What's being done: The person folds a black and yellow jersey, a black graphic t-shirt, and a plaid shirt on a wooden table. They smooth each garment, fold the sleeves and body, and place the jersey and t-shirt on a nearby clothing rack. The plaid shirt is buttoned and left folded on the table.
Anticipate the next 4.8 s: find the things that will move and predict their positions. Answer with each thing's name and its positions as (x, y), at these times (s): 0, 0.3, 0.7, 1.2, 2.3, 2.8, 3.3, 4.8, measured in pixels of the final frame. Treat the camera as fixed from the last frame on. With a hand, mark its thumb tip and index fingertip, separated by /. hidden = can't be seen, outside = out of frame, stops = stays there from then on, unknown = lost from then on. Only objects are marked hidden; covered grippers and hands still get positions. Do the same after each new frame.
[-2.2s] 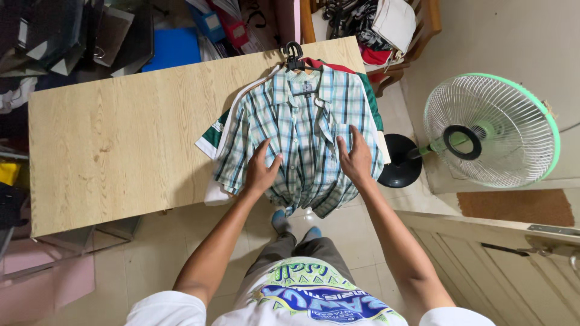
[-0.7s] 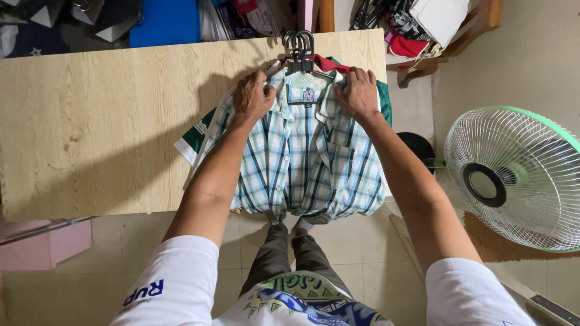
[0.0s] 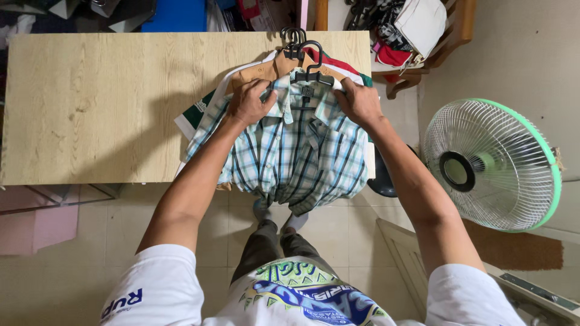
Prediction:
blue and white plaid shirt on a black hanger: (295, 147) (297, 156) (294, 160) (266, 179) (151, 164) (130, 125) (132, 96) (159, 112)
left hand: (275, 91)/(268, 86) (278, 104)/(266, 102) (265, 125)/(253, 122) (204, 171)/(191, 163) (18, 142)/(4, 148) outside outside (42, 78)/(26, 72)
right hand: (336, 92)/(345, 89) (336, 109)/(349, 107) (329, 134)/(342, 132) (278, 176)/(299, 182) (121, 135)/(147, 139) (98, 73)/(122, 80) outside (181, 65)/(197, 63)

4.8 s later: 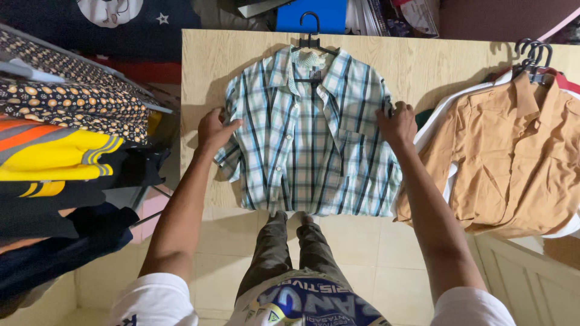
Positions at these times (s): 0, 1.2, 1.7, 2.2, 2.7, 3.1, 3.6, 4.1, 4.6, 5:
blue and white plaid shirt on a black hanger: (307, 143) (310, 154) (319, 157) (328, 177) (322, 173) (321, 185) (323, 191) (327, 181) (331, 182) (329, 187)
left hand: (239, 121)/(220, 111) (250, 184)/(236, 186) (211, 180)/(205, 180) (249, 201)/(247, 201) (288, 225)/(278, 223) (277, 228)/(272, 230) (315, 239)/(309, 235) (315, 231)/(312, 229) (320, 190)/(317, 189) (323, 212)/(319, 206)
right hand: (378, 112)/(394, 110) (381, 181)/(391, 180) (397, 196)/(405, 197) (419, 223)/(425, 221) (339, 228)/(347, 228) (341, 237)/(347, 241) (321, 248)/(326, 237) (322, 243)/(330, 234) (343, 198)/(347, 201) (324, 223)/(328, 221)

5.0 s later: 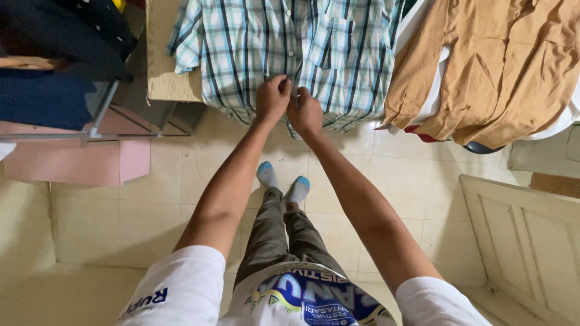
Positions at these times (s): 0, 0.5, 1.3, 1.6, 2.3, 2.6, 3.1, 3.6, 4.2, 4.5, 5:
blue and white plaid shirt on a black hanger: (295, 50) (299, 70) (306, 94) (304, 90) (304, 92) (300, 95) (302, 105) (305, 102) stops
left hand: (290, 81)/(287, 77) (287, 127)/(279, 116) (301, 122)/(297, 122) (300, 131)/(295, 131) (297, 146)/(299, 146) (286, 147)/(286, 150) (298, 151)/(298, 147) stops
right hand: (292, 94)/(297, 95) (297, 128)/(299, 128) (301, 132)/(305, 124) (300, 133)/(304, 131) (306, 145)/(308, 144) (309, 147)/(309, 147) (307, 146)/(306, 146) (305, 148)/(309, 151) (306, 149)/(307, 150) (305, 148)/(308, 147) (306, 148)/(303, 145)

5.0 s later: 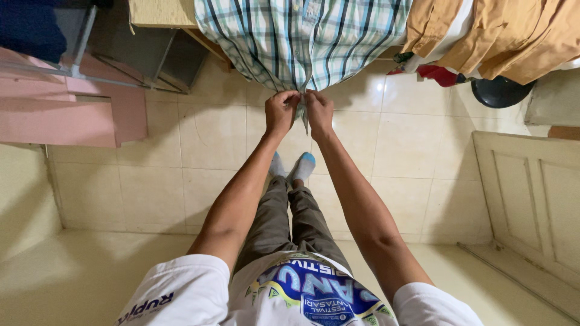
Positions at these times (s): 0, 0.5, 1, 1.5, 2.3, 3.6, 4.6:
left hand: (299, 95)/(297, 92) (297, 94)/(297, 93) (304, 95)/(301, 101) (302, 89)/(296, 101) (301, 84)/(300, 95) (302, 81)/(304, 88) (303, 89)/(301, 96)

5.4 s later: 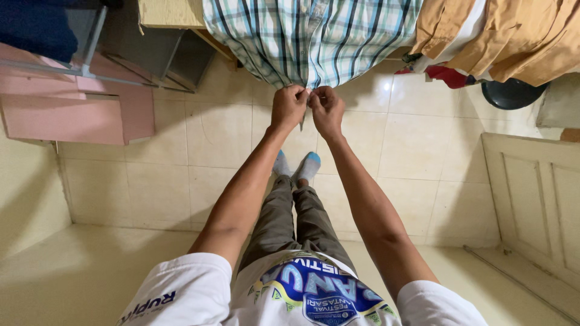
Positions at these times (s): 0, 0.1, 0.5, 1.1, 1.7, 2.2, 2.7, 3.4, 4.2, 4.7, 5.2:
left hand: (309, 90)/(305, 97) (308, 88)/(304, 98) (309, 92)/(307, 100) (303, 71)/(300, 72) (307, 58)/(303, 61) (308, 54)/(310, 54) (307, 53)/(306, 54) (313, 57)/(311, 57) (313, 56)/(315, 61) (318, 54)/(318, 58) (313, 52)/(313, 58)
right hand: (312, 93)/(312, 94) (312, 93)/(314, 94) (317, 94)/(316, 96) (315, 94)/(314, 96) (312, 95)/(312, 93) (313, 57)/(310, 54) (324, 62)/(326, 60) (320, 59)/(322, 59) stops

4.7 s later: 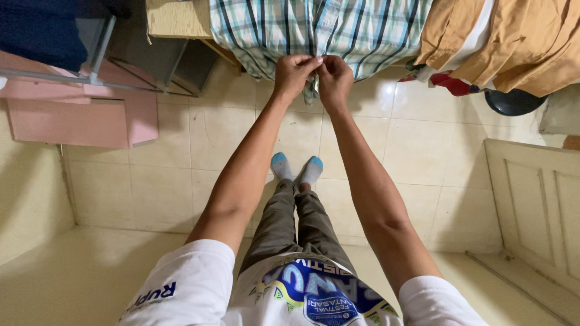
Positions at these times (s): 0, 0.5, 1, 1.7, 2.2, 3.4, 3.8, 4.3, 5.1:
blue and white plaid shirt on a black hanger: (319, 25) (319, 27) (324, 23) (326, 13) (320, 12) (320, 8) stops
left hand: (319, 59)/(319, 62) (315, 57)/(314, 62) (323, 50)/(319, 48) (319, 28)/(317, 29) (312, 35)/(310, 35) (314, 40)/(317, 39) (316, 39)/(319, 37) (323, 37)/(325, 36) (320, 34)/(319, 31)
right hand: (319, 60)/(318, 61) (320, 61)/(320, 64) (325, 64)/(323, 67) (326, 64)/(328, 65) (331, 39)/(335, 40) (328, 42)/(323, 46) stops

